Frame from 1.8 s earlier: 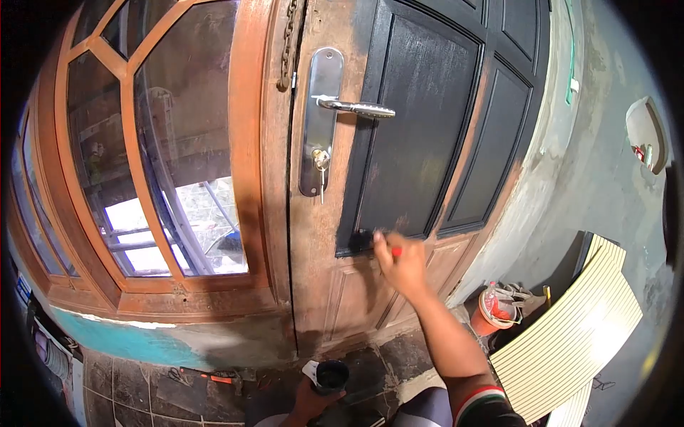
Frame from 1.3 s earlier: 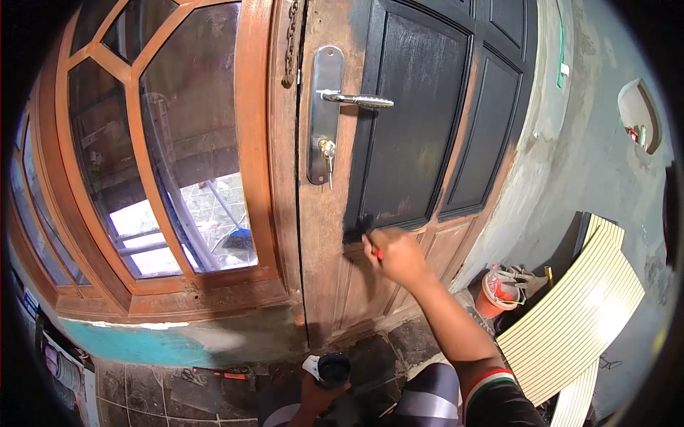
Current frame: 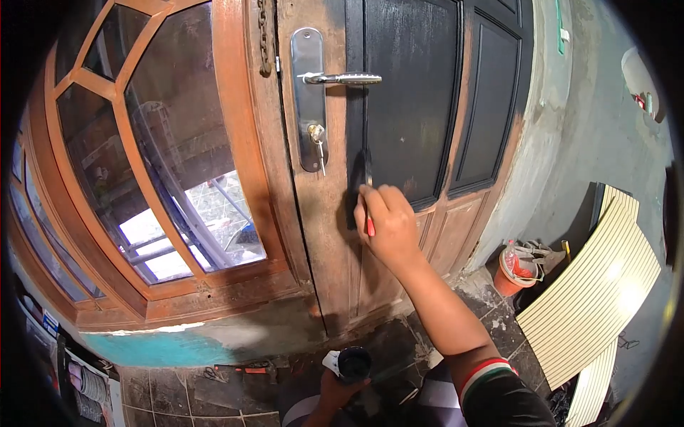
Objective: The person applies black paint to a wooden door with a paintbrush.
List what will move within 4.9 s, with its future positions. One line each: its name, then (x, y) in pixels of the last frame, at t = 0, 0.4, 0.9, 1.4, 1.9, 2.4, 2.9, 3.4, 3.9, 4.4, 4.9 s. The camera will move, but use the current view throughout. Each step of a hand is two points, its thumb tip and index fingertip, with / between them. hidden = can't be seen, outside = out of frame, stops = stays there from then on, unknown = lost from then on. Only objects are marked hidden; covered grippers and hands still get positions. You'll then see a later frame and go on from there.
red-handled paintbrush: (369, 192) (371, 188) (394, 124) (375, 146) (365, 124) (361, 149) (362, 124) (370, 183) (369, 216) (391, 224) (447, 198)
cup of black paint: (354, 365) (352, 366) (350, 365) (350, 365) (357, 366) (357, 369) (355, 366) (361, 366) (357, 369) (351, 359) (361, 303)
left hand: (369, 380)/(351, 357) (369, 381)/(352, 360) (367, 381)/(349, 358) (365, 380)/(347, 358) (373, 382)/(353, 358) (375, 383)/(353, 361) (371, 382)/(352, 360) (377, 382)/(359, 360) (373, 384)/(358, 360) (368, 367)/(351, 350) (375, 322)/(353, 291)
right hand: (362, 204)/(364, 196) (366, 203)/(367, 195) (389, 123)/(388, 122) (374, 153)/(376, 148) (361, 144)/(366, 140) (362, 162)/(362, 158) (362, 139)/(363, 133) (368, 198)/(370, 188) (368, 225)/(366, 217) (387, 224)/(385, 218) (439, 196)/(443, 187)

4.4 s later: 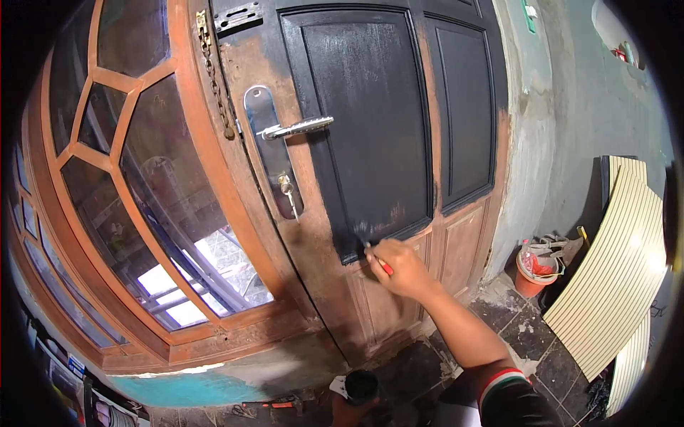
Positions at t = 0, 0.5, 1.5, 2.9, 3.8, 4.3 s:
red-handled paintbrush: (375, 256) (431, 219) (436, 207) (388, 259) (386, 257) (421, 222)
cup of black paint: (361, 388) (361, 335) (319, 260) stops
left hand: (378, 394)/(362, 379) (377, 352)/(352, 324) (331, 285)/(320, 249) stops
right hand: (371, 256)/(369, 252) (422, 219)/(426, 209) (427, 213)/(429, 203) (386, 254)/(384, 255) (382, 259)/(383, 252) (421, 227)/(419, 216)

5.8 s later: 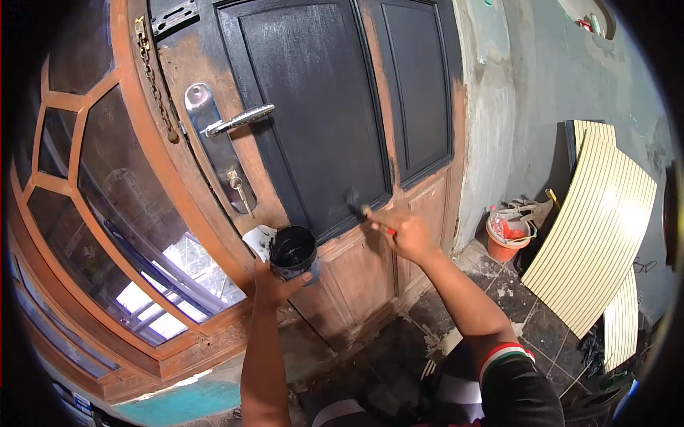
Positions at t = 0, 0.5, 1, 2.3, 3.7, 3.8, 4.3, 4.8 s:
red-handled paintbrush: (374, 219) (377, 217) (355, 237) (343, 250) (304, 147) (300, 137) (286, 175) (294, 144)
right hand: (376, 223)/(373, 215) (378, 226)/(373, 216) (361, 240)/(355, 232) (348, 255)/(345, 246) (303, 152)/(297, 146) (304, 152)/(288, 139) (296, 183)/(284, 173) (290, 143)/(292, 147)

